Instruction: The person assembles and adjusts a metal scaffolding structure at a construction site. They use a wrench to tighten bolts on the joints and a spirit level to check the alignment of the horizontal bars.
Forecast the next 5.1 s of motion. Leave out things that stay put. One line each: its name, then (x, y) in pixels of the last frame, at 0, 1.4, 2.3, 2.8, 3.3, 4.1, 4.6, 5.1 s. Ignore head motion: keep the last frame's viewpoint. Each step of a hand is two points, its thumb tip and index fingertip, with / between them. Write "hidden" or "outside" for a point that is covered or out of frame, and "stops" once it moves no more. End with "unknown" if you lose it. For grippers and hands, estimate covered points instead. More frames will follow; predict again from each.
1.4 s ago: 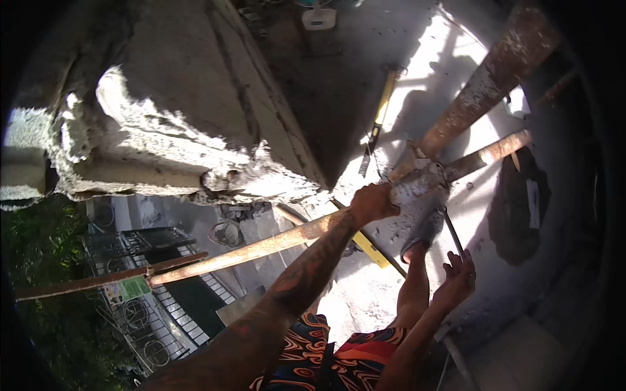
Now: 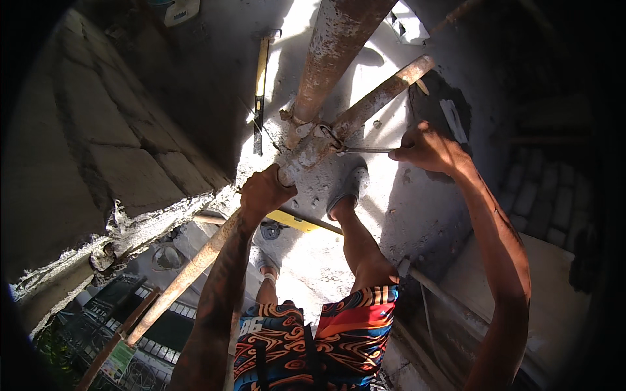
metal wrench: (377, 151) (355, 169) (295, 183) (304, 184) (338, 174) (377, 144) (355, 135) (345, 133)
left hand: (292, 187)/(278, 178) (286, 190)/(272, 182) (279, 196)/(268, 185) (285, 191)/(269, 181) (288, 189)/(274, 180) (286, 188)/(273, 179) (279, 192)/(267, 182) (277, 193)/(265, 183)
right hand: (393, 154)/(412, 161) (360, 186)/(364, 166) (296, 178)/(286, 178) (288, 200)/(283, 205) (326, 196)/(325, 179) (423, 131)/(405, 129) (395, 112)/(381, 117) (373, 111)/(363, 123)

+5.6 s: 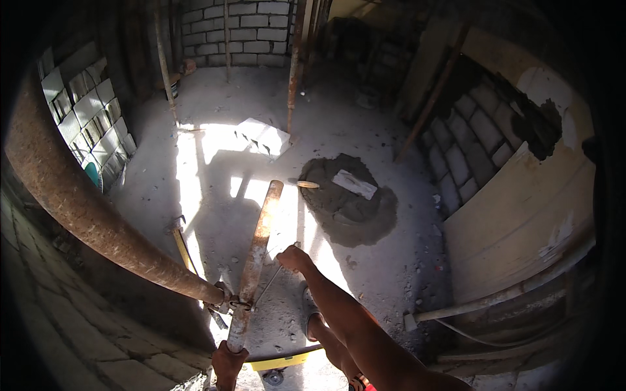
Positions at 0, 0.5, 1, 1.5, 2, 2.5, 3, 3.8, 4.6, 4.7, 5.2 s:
metal wrench: (271, 280) (322, 314) (292, 321) (259, 315) (258, 306) (254, 319) (255, 329) (246, 334) (249, 306) (255, 296) (272, 277)
right hand: (279, 256)/(285, 265) (339, 316)/(339, 320) (289, 335)/(287, 333) (262, 321)/(253, 326) (260, 309)/(255, 312) (258, 323)/(254, 338) (242, 344)/(252, 338) (225, 370)/(231, 369) (264, 287)/(257, 299) (282, 245)/(270, 264) (278, 227)/(277, 237)

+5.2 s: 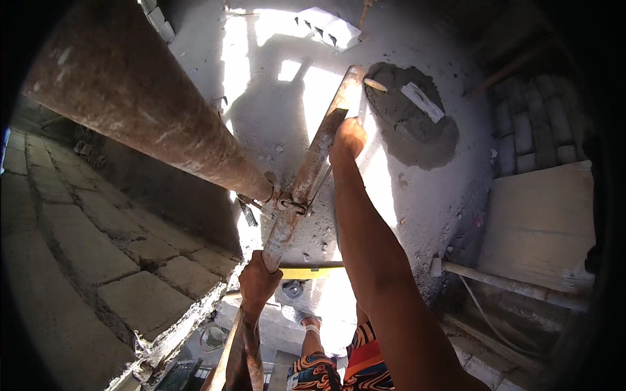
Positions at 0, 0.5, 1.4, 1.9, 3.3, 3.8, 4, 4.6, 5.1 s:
metal wrench: (326, 176) (343, 189) (383, 250) (319, 231) (314, 214) (313, 217) (307, 226) (308, 240) (313, 236)
left hand: (276, 271)/(263, 258) (275, 266)/(259, 253) (271, 263)/(257, 250) (274, 264)/(259, 252) (279, 268)/(264, 252) (265, 294)/(252, 288) (266, 290)/(252, 284) (262, 292)/(252, 283) (262, 294)/(251, 288)
right hand: (346, 119)/(341, 131) (367, 146)/(360, 160) (370, 287)/(366, 278) (321, 244)/(309, 247) (313, 214)/(302, 228) (314, 222)/(308, 241) (309, 238)/(296, 260) (313, 252)/(304, 276) (321, 254)/(313, 280)

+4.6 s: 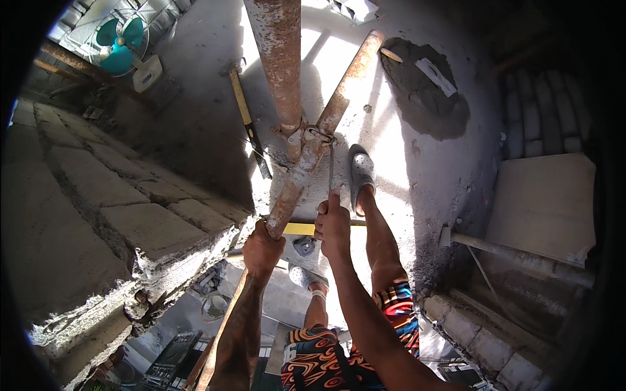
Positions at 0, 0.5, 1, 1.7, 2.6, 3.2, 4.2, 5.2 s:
metal wrench: (331, 176) (334, 175) (331, 161) (339, 146) (351, 147) (336, 162) (336, 175) (334, 159)
right hand: (335, 189)/(324, 214) (341, 195)/(332, 222) (332, 167)/(322, 171) (343, 140)/(333, 144) (339, 144)/(339, 139) (335, 174)/(325, 190) (346, 190)/(333, 209) (332, 161)/(323, 171)

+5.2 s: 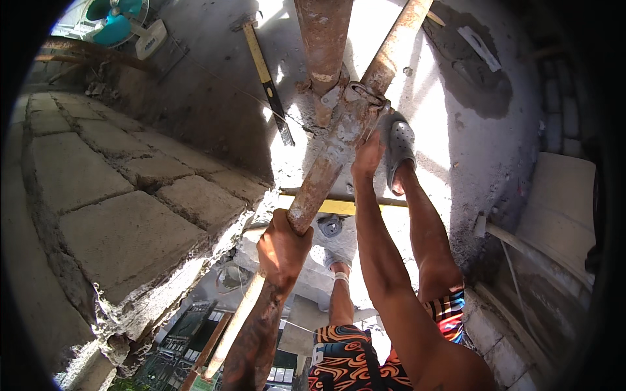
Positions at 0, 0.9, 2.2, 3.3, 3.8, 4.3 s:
metal wrench: (375, 127) (390, 174) (375, 129) (373, 154) (403, 163) (501, 229)
left hand: (304, 226)/(288, 219) (298, 222)/(284, 216) (305, 224)/(289, 218) (311, 217)/(290, 211) (318, 213)/(299, 206) (296, 229)/(282, 219)
right hand: (373, 130)/(361, 141) (391, 192)/(374, 220) (377, 128)/(367, 143) (376, 162)/(362, 186) (407, 162)/(396, 183) (502, 231)/(484, 244)

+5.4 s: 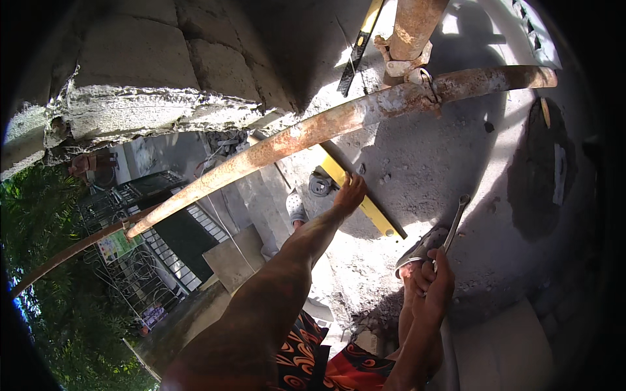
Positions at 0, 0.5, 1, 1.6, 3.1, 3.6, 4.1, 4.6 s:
metal wrench: (451, 234) (488, 274) (504, 291) (260, 213) (399, 131) (467, 155) (487, 175) (481, 153)
yellow spirit level: (357, 195) (361, 197) (276, 311) (168, 237) (200, 194) stops
left hand: (357, 194)/(361, 184) (370, 202)/(368, 199) (276, 306)/(279, 289) (161, 245)/(156, 234) (197, 200)/(194, 191) stops
right hand: (442, 250)/(431, 258) (487, 286)/(476, 282) (503, 289)/(489, 296) (254, 228)/(249, 245) (367, 153)/(362, 170) (465, 166)/(447, 154) (485, 176)/(474, 168) (483, 154)/(472, 147)

